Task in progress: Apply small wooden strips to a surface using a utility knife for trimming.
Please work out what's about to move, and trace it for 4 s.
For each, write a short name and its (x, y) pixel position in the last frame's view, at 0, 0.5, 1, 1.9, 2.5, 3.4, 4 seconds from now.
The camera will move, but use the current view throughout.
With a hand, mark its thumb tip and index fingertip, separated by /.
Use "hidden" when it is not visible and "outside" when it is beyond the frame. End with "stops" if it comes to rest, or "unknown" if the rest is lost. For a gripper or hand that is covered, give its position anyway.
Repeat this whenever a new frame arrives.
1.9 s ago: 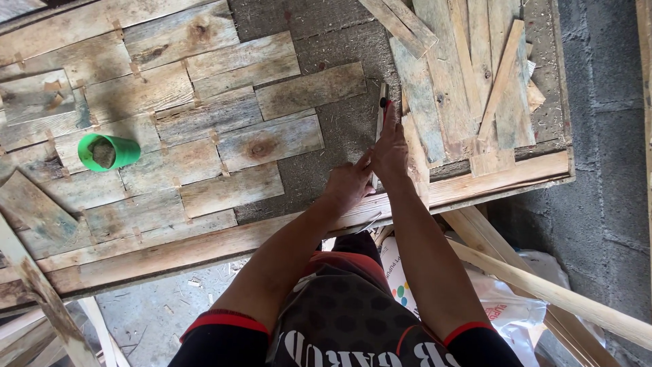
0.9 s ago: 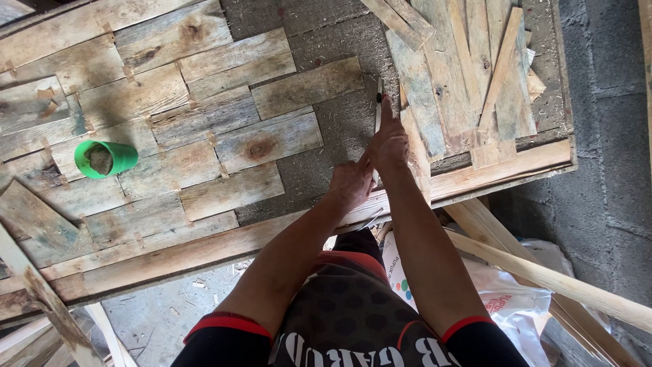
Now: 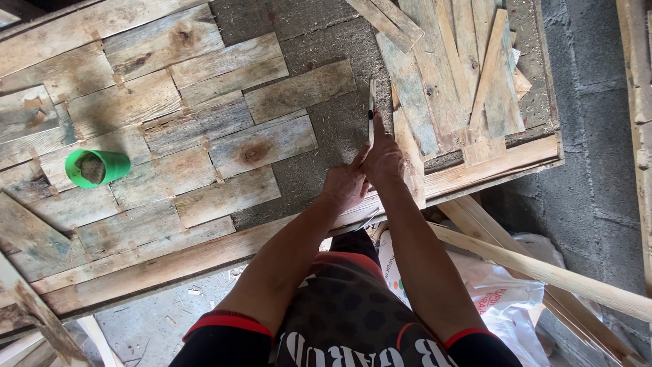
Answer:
red utility knife: (372, 116) (372, 129) (374, 136) (374, 123) (374, 132) (377, 124) (372, 115)
thin pale wooden strip: (371, 133) (371, 120) (373, 122) (372, 133) (372, 122) (376, 105) (369, 101)
left hand: (369, 185)/(371, 155) (365, 187)/(369, 151) (365, 185)/(369, 151) (369, 185)/(370, 149) (367, 186)/(370, 150) (353, 147)/(358, 131) (357, 106)/(376, 86)
right hand: (371, 156)/(381, 112) (375, 166)/(381, 124) (379, 170)/(382, 134) (378, 157)/(384, 118) (377, 167)/(382, 128) (386, 154)/(388, 121) (386, 148)/(380, 114)

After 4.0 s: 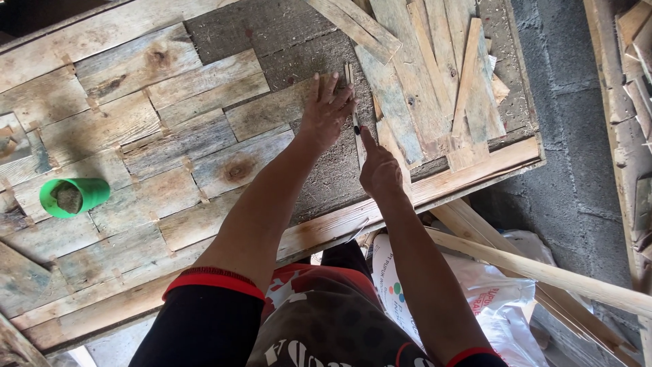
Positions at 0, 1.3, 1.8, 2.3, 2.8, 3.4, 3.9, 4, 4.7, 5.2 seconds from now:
red utility knife: (358, 131) (363, 148) (365, 159) (365, 168) (366, 189) (422, 150) (441, 121) (441, 118) (382, 111) (286, 114)
thin pale wooden strip: (354, 116) (358, 113) (358, 114) (359, 115) (358, 118) (358, 125) (365, 121) (364, 121) (344, 162) (344, 162)
left hand: (342, 120)/(360, 101) (341, 116)/(360, 99) (342, 115)/(362, 98) (341, 117)/(361, 99) (340, 114)/(361, 99) (343, 130)/(360, 111) (366, 154)/(367, 159) (367, 155)/(368, 157) (265, 151)/(244, 131) (265, 147)/(242, 124)
right hand: (374, 162)/(366, 129) (377, 180)/(371, 148) (378, 190)/(372, 157) (379, 202)/(374, 169) (376, 225)/(374, 188) (418, 183)/(427, 146) (432, 147)/(448, 113) (433, 147)/(448, 114) (391, 117)/(389, 102) (309, 105)/(299, 106)

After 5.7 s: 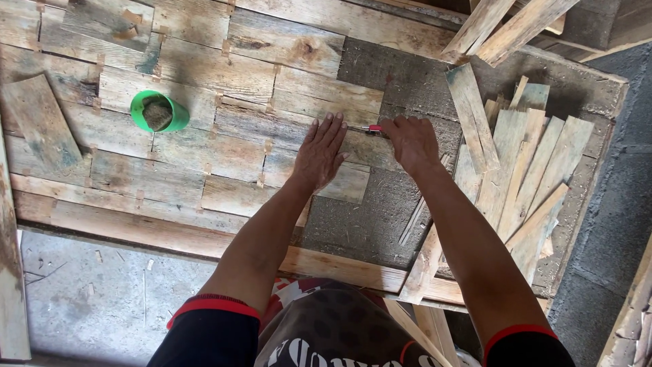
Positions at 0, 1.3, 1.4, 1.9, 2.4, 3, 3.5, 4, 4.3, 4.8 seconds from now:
red utility knife: (374, 129) (383, 130) (384, 130) (393, 133) (407, 135) (401, 216) stops
right hand: (400, 139)/(385, 128) (412, 141)/(394, 126) (410, 142)/(394, 125) (418, 142)/(403, 129) (429, 151)/(416, 136) (387, 185)/(390, 185) (374, 129)/(370, 122) (373, 128)/(376, 129) (376, 128)/(379, 125) (383, 140)/(386, 149)

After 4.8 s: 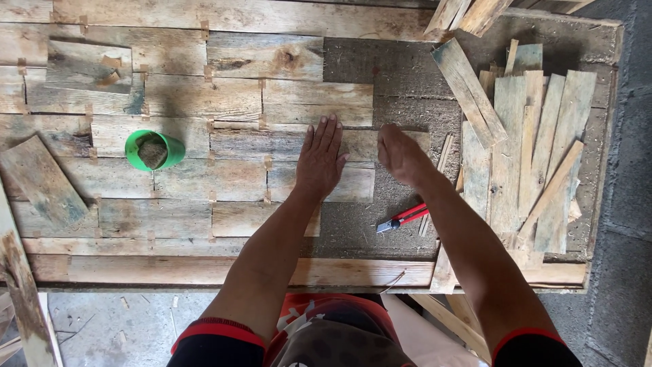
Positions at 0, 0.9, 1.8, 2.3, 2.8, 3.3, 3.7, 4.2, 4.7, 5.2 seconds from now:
thin pale wooden strip: (445, 160) (445, 160) (458, 173) (433, 137) (379, 129) (373, 124) (374, 123) (382, 123) stops
left hand: (348, 154)/(338, 123) (348, 152)/(341, 121) (345, 150)/(334, 117) (326, 147)/(323, 132) (338, 156)/(334, 138) stops
right hand: (380, 140)/(384, 148) (440, 204)/(425, 189) (439, 195)/(442, 195) (441, 172)/(442, 165) (407, 133)/(405, 131) (396, 127)/(394, 125) (392, 126)/(392, 126) (373, 149)/(394, 121) stops

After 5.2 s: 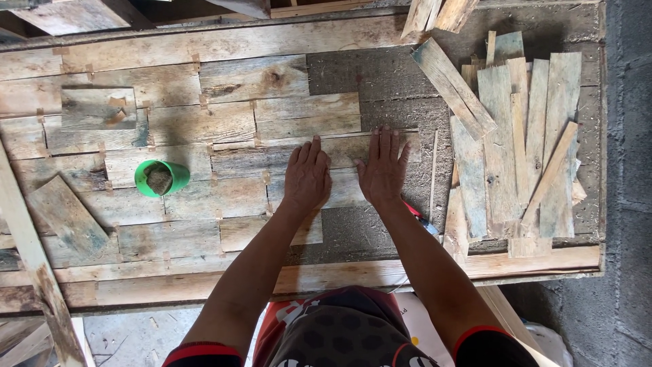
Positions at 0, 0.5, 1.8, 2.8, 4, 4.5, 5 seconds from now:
red utility knife: (422, 218) (422, 218) (422, 218) (367, 250) (336, 226) stops
thin pale wooden strip: (365, 134) (364, 132) (352, 127) stops
small piece of brown tape: hidden hidden hidden hidden hidden (110, 116) (129, 213)
left hand: (326, 171)/(322, 153) (324, 166)/(319, 155) (294, 191)/(273, 169) (221, 291)/(223, 296) (129, 105)/(122, 105) (115, 112)/(110, 111) (121, 215)/(121, 211)
right hand: (356, 158)/(379, 130) (356, 157)/(380, 128) (383, 178)/(405, 147) (397, 238)/(402, 224) (372, 270)/(384, 251) (321, 258)/(327, 239) (183, 217)/(190, 203)

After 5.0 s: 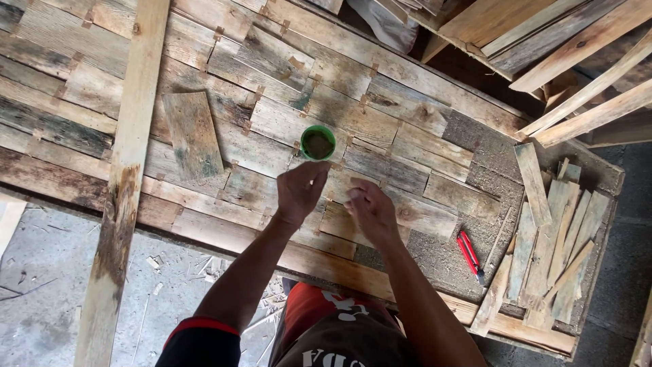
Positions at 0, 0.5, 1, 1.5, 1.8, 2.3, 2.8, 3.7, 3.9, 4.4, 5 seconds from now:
small piece of brown tape: (334, 166) (331, 176) (330, 161) (321, 149) (321, 148) (324, 140) (319, 143) (314, 148) (320, 154) (396, 183) (435, 178)
left hand: (323, 164)/(327, 161) (325, 178)/(331, 168) (327, 161)/(326, 158) (320, 148)/(301, 142) (320, 144)/(293, 144) (310, 139)/(285, 143) (313, 141)/(303, 129) (307, 151)/(297, 136) (316, 156)/(297, 143) (392, 186)/(377, 174) (433, 198)/(431, 183)
right hand: (354, 191)/(352, 181) (333, 175)/(330, 176) (333, 159)/(333, 166) (326, 150)/(330, 156) (326, 151)/(330, 156) (331, 145)/(335, 149) (325, 142)/(330, 146) (325, 143)/(332, 145) (337, 145)/(337, 145) (409, 178)/(407, 179) (435, 167)/(437, 168)

